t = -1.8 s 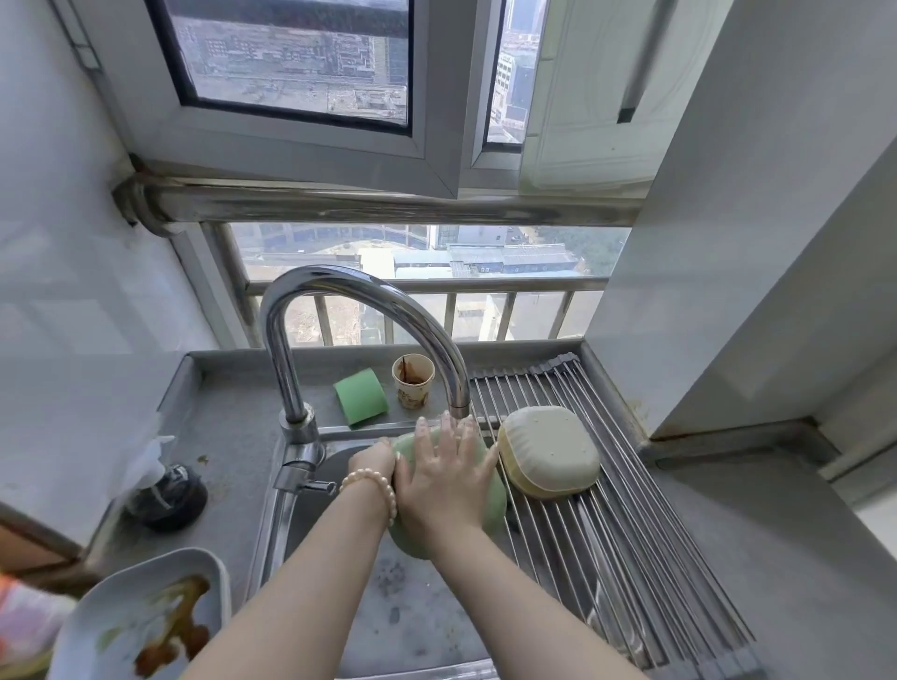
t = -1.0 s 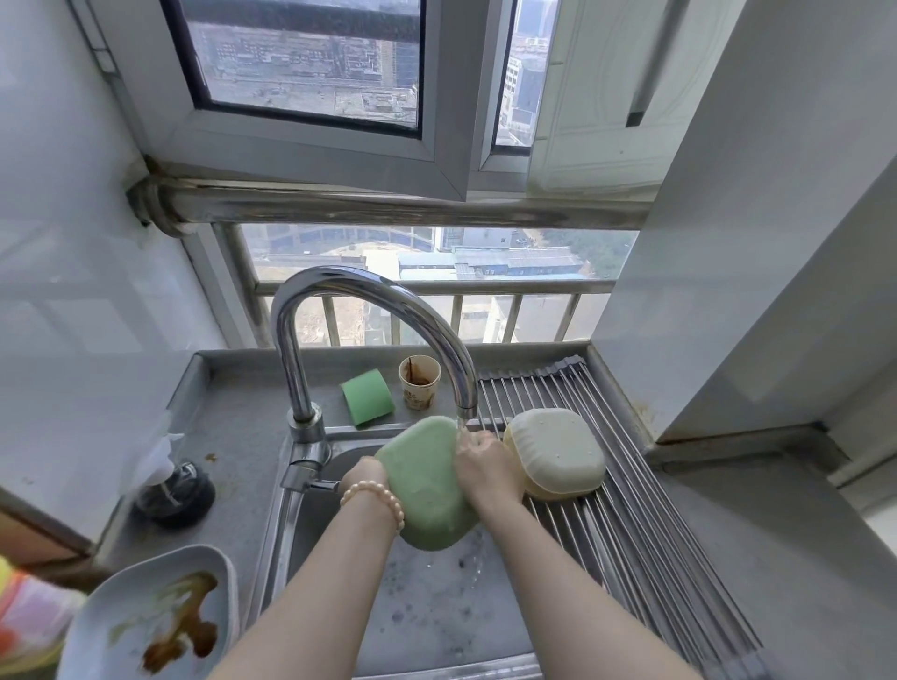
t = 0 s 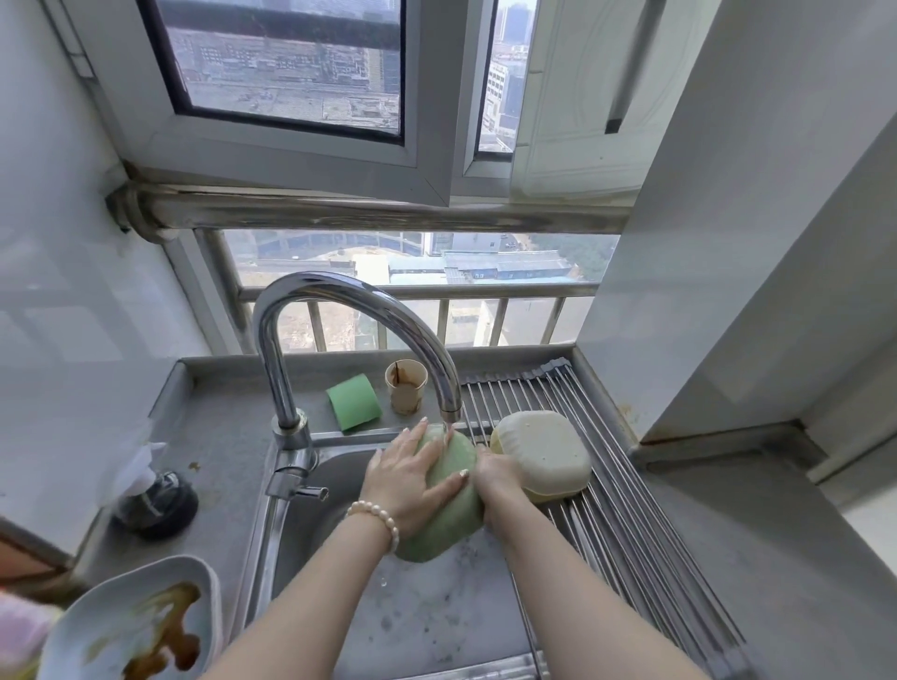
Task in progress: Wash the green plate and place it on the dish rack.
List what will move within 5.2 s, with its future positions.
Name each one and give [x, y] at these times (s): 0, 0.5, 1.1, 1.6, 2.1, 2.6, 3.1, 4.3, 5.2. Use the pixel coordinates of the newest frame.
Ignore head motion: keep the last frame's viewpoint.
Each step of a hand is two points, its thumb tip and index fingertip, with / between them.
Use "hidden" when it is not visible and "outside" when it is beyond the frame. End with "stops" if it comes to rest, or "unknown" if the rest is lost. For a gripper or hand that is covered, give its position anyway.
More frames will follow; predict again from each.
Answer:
green square plate: [436, 494] [434, 495] [448, 477] [450, 471] [416, 459] [404, 455] [397, 458] [406, 457] [396, 458]
left hand: [469, 473]/[450, 423] [387, 430]/[417, 471] [390, 451]/[420, 459] [384, 435]/[417, 433] [386, 436]/[413, 454] [379, 451]/[391, 449] [384, 455]/[395, 454] [404, 494]/[406, 480] [370, 466]/[387, 465]
right hand: [475, 448]/[467, 461] [433, 435]/[455, 476] [419, 530]/[447, 469] [375, 469]/[396, 432] [391, 543]/[366, 491] [398, 517]/[420, 484] [448, 584]/[437, 552] [445, 554]/[427, 539] [414, 540]/[415, 527]

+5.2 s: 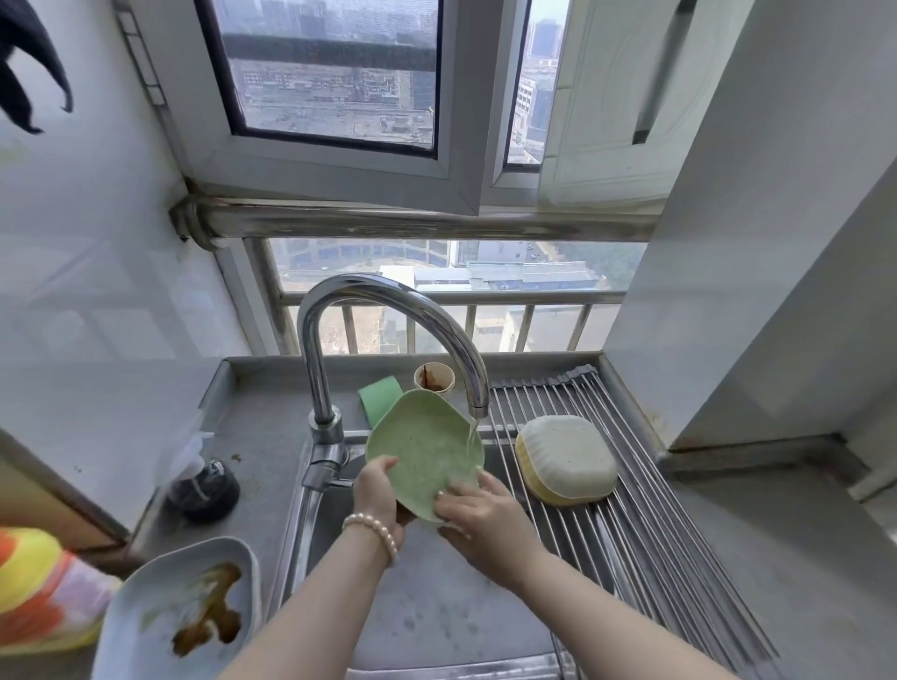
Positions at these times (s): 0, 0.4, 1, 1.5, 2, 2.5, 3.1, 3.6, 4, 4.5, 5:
green square plate: [425, 454] [436, 460] [434, 445] [434, 450] [442, 469] [475, 466] [450, 468] [438, 505] [454, 505] [470, 488] [442, 482]
left hand: [400, 461]/[416, 461] [424, 465]/[428, 461] [430, 456]/[447, 462] [432, 474]/[441, 470] [406, 464]/[432, 469] [408, 459]/[456, 444] [385, 435]/[435, 468] [381, 452]/[389, 473] [412, 473]/[433, 495] [443, 488]/[442, 445] [405, 495]/[417, 496]
right hand: [441, 534]/[442, 521] [449, 521]/[430, 521] [427, 507]/[413, 505] [434, 506]/[424, 509] [439, 491]/[481, 451] [419, 465]/[457, 425] [401, 490]/[386, 493] [454, 515]/[484, 534] [498, 472]/[472, 430] [496, 457]/[498, 478] [452, 474]/[458, 428]

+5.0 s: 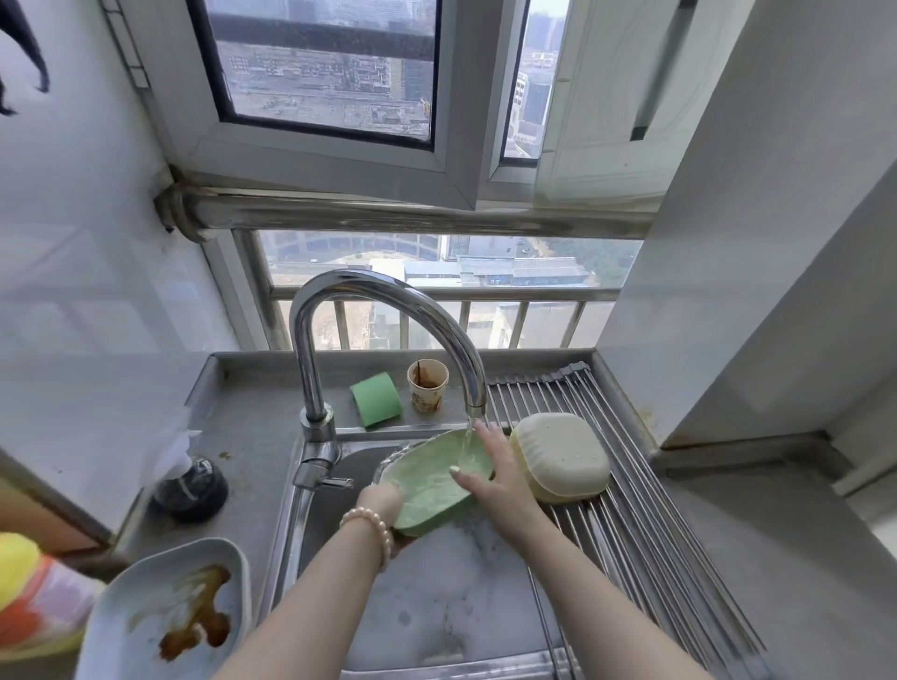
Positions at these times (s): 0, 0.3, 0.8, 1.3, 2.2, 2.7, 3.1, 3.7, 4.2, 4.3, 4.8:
green square plate: [436, 481] [457, 479] [443, 462] [468, 492] [458, 514] [449, 465] [439, 477] [453, 505] [460, 491] [455, 478] [474, 461]
left hand: [399, 494]/[411, 495] [427, 452]/[443, 466] [418, 407]/[429, 454] [409, 434]/[413, 463] [470, 432]/[444, 440] [400, 445]/[415, 452] [398, 453]/[410, 469] [418, 436]/[422, 459] [421, 452]/[446, 492] [405, 445]/[439, 473] [409, 447]/[451, 443]
right hand: [447, 474]/[453, 426] [475, 430]/[504, 473] [439, 411]/[451, 405] [478, 414]/[485, 433] [489, 442]/[476, 459] [416, 462]/[432, 448] [477, 426]/[477, 458] [491, 434]/[478, 462] [420, 497]/[450, 511] [410, 521]/[441, 528] [415, 457]/[445, 414]

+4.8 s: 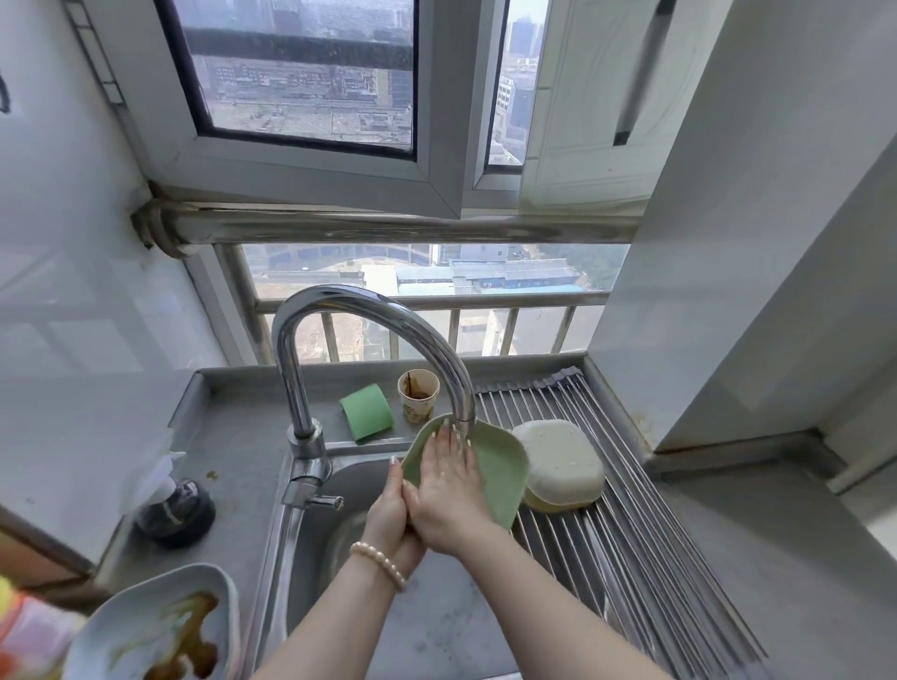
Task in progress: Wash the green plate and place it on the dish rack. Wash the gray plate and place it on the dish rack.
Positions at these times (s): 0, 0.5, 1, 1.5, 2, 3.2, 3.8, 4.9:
green square plate: [467, 474] [449, 469] [427, 472] [417, 476] [435, 490] [511, 474] [556, 458] [557, 463]
gray square plate: [154, 634] [154, 634] [154, 634] [154, 634] [154, 634] [154, 634] [154, 634] [159, 661]
chrome faucet lever: [324, 501] [324, 501] [324, 501] [324, 501] [324, 501] [331, 493] [332, 482] [332, 482]
left hand: [399, 461]/[442, 456] [406, 441]/[433, 454] [395, 456]/[401, 458] [404, 492]/[402, 478] [417, 508]/[415, 507] [366, 484]/[358, 487] [321, 547]/[330, 544] [143, 612]/[173, 592]
right hand: [405, 472]/[436, 426] [396, 515]/[384, 468] [459, 547]/[451, 518] [438, 540]/[421, 534] [486, 503]/[474, 507] [548, 466]/[535, 470] [575, 456]/[599, 468] [234, 645]/[228, 669]

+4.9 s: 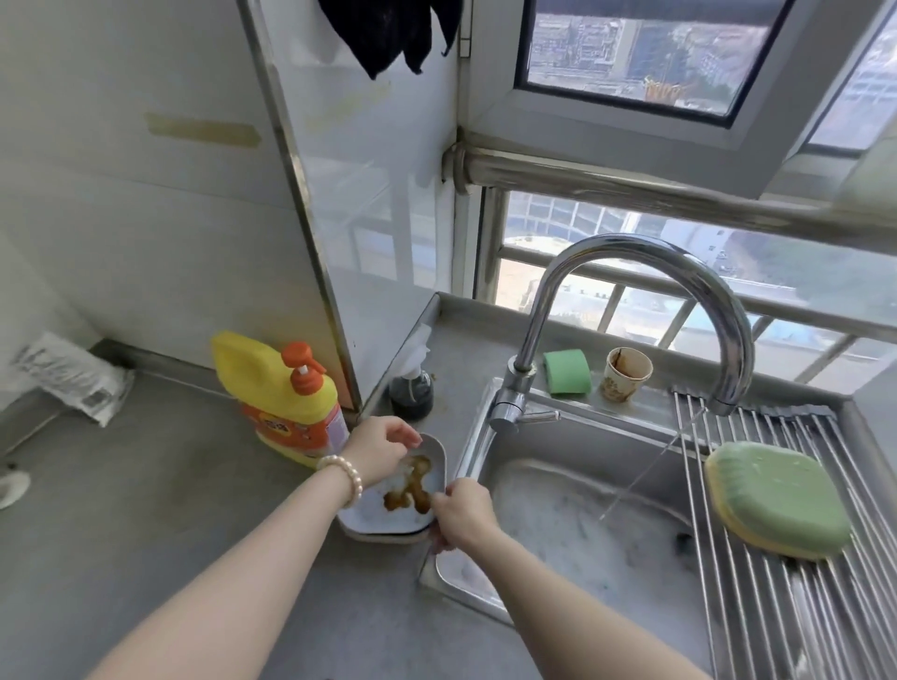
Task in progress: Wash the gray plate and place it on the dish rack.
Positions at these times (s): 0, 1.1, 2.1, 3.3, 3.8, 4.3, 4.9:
gray square plate: [395, 487] [641, 500] [648, 492] [640, 472] [643, 476] [613, 466] [615, 488]
left hand: [396, 448]/[419, 443] [577, 452]/[597, 466] [579, 452]/[598, 461] [612, 484]/[607, 456] [604, 472]/[609, 467] [597, 465]/[622, 478] [572, 450]/[622, 486]
right hand: [442, 503]/[435, 517] [570, 516]/[574, 471] [577, 499]/[586, 467] [617, 535]/[600, 539] [593, 535]/[582, 529] [590, 552]/[581, 546] [610, 597]/[604, 558]

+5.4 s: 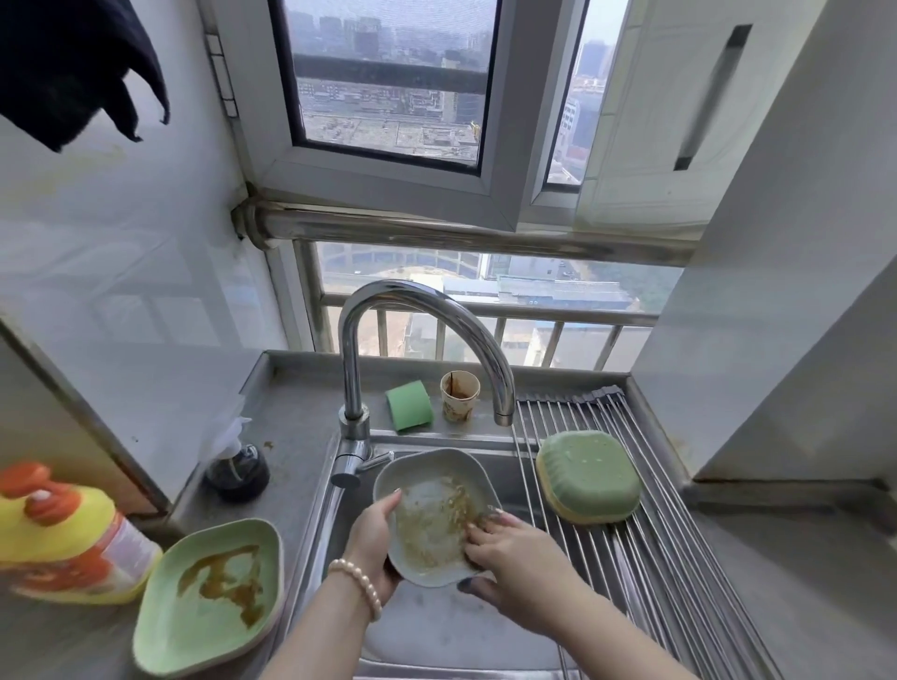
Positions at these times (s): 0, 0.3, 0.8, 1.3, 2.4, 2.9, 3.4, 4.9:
gray square plate: [437, 516] [470, 512] [452, 514] [472, 490] [463, 530] [482, 533] [441, 482] [456, 485]
left hand: [407, 492]/[444, 508] [423, 482]/[460, 494] [420, 501]/[430, 486] [427, 469]/[440, 485] [411, 438]/[427, 485] [480, 459]/[452, 487] [387, 493]/[417, 488] [409, 459]/[435, 466]
right hand: [452, 615]/[455, 571] [391, 572]/[417, 476] [470, 563]/[475, 562] [511, 451]/[500, 460] [448, 450]/[465, 478] [493, 458]/[509, 484] [432, 521]/[423, 492] [476, 480]/[513, 469]

